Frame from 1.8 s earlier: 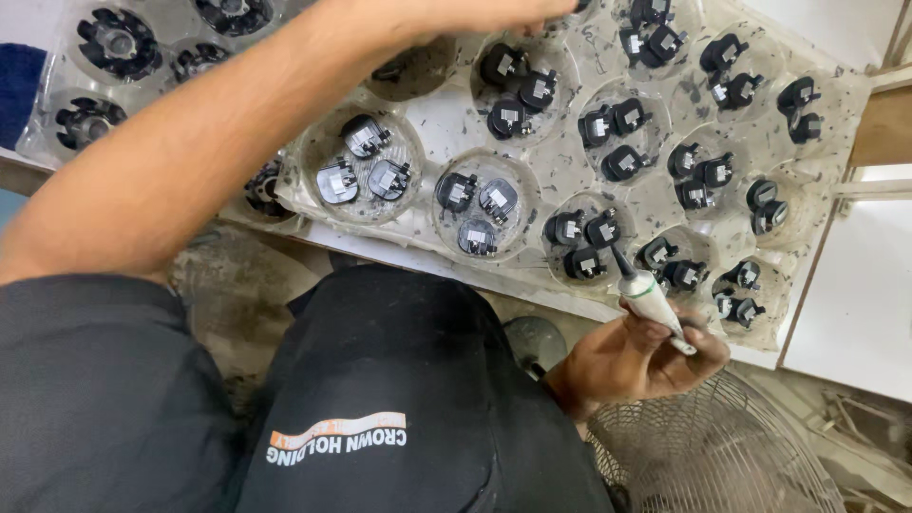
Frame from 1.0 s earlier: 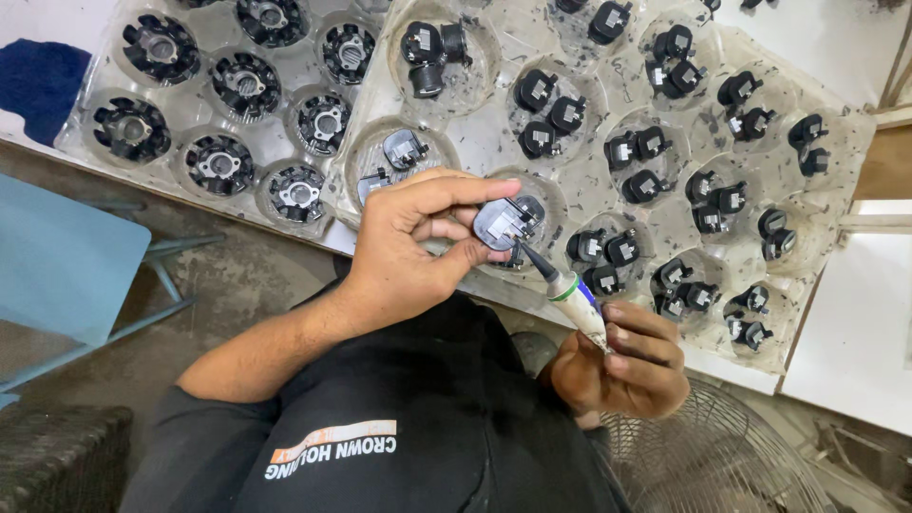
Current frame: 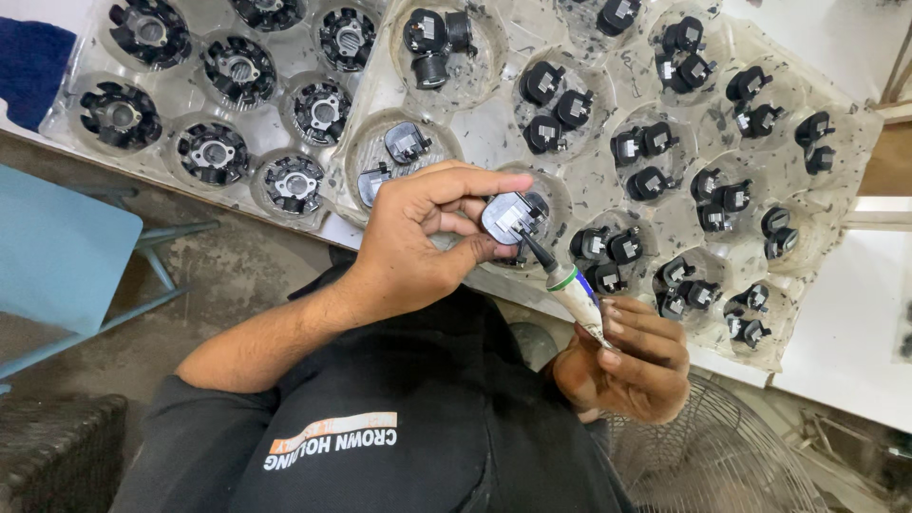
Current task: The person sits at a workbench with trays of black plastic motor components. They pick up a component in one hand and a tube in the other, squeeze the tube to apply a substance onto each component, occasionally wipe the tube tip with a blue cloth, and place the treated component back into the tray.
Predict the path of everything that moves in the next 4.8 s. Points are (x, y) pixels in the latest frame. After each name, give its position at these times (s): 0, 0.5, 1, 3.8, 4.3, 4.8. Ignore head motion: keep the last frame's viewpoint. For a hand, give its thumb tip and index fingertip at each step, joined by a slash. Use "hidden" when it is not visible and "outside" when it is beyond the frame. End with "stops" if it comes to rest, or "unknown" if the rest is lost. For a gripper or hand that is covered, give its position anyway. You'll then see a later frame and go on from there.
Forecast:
white glue tube with dark nozzle: (574, 295) (586, 306) (582, 299) (665, 369) (691, 424) (711, 416)
black motor component with white label: (509, 217) (515, 243) (518, 248) hidden hidden hidden
left hand: (484, 236)/(524, 185) (509, 272)/(529, 213) (501, 268)/(531, 220) (766, 236)/(791, 217) (761, 266)/(781, 251) (800, 265)/(821, 228)
right hand: (578, 330)/(610, 351) (590, 329)/(627, 358) (591, 322)/(624, 357) (667, 397)/(687, 421) (699, 437)/(716, 466) (707, 427)/(727, 455)

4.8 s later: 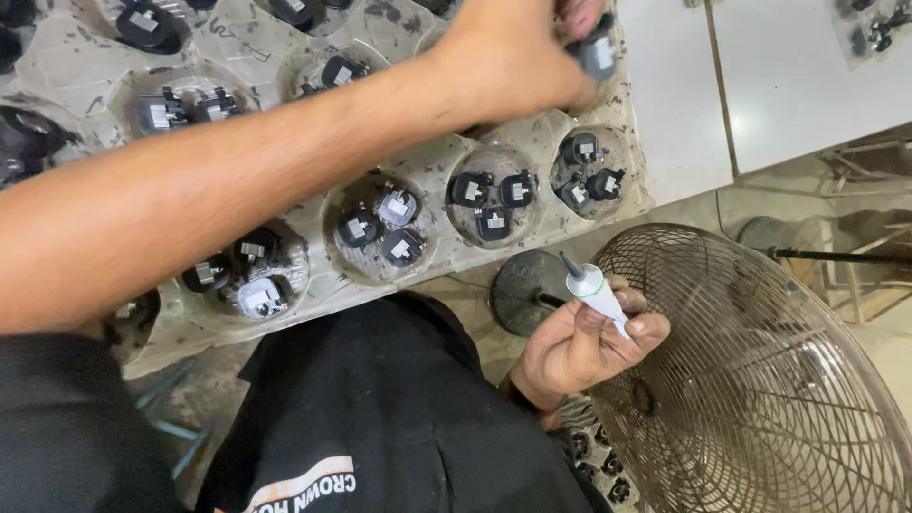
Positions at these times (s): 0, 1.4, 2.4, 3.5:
white glue tube with dark nozzle: (596, 294) (367, 304) (376, 311) (368, 297)
black motor component with white label: (596, 53) (225, 280) (245, 285) (246, 296)
left hand: (579, 87)/(560, 38) (230, 308)/(197, 248) (259, 316)/(232, 247) (226, 322)/(262, 260)
right hand: (595, 308)/(630, 321) (379, 359)/(401, 346) (391, 331)/(442, 354) (386, 310)/(430, 320)

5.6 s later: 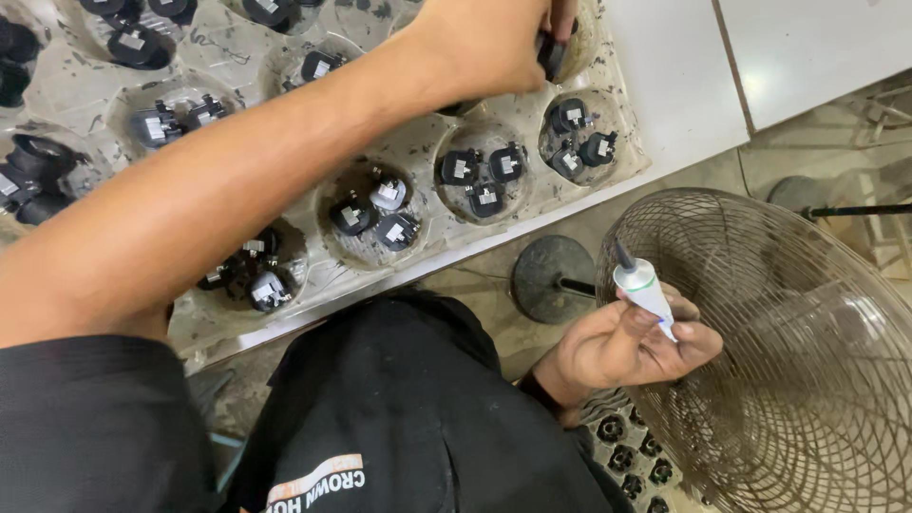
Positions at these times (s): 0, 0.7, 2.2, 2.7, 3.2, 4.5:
white glue tube with dark nozzle: (643, 291) (432, 322) (228, 403) (201, 411) (181, 414) (286, 392)
black motor component with white label: (550, 54) (292, 311) (56, 410) (71, 396) (98, 397) (38, 435)
left hand: (527, 90)/(538, 44) (286, 328)/(279, 282) (92, 428)/(19, 386) (99, 420)/(47, 367) (103, 430)/(93, 365) (55, 461)/(20, 393)
right hand: (650, 304)/(681, 320) (446, 341)/(496, 341) (247, 440)/(259, 447) (222, 420)/(227, 451) (182, 425)/(225, 446) (277, 422)/(349, 427)

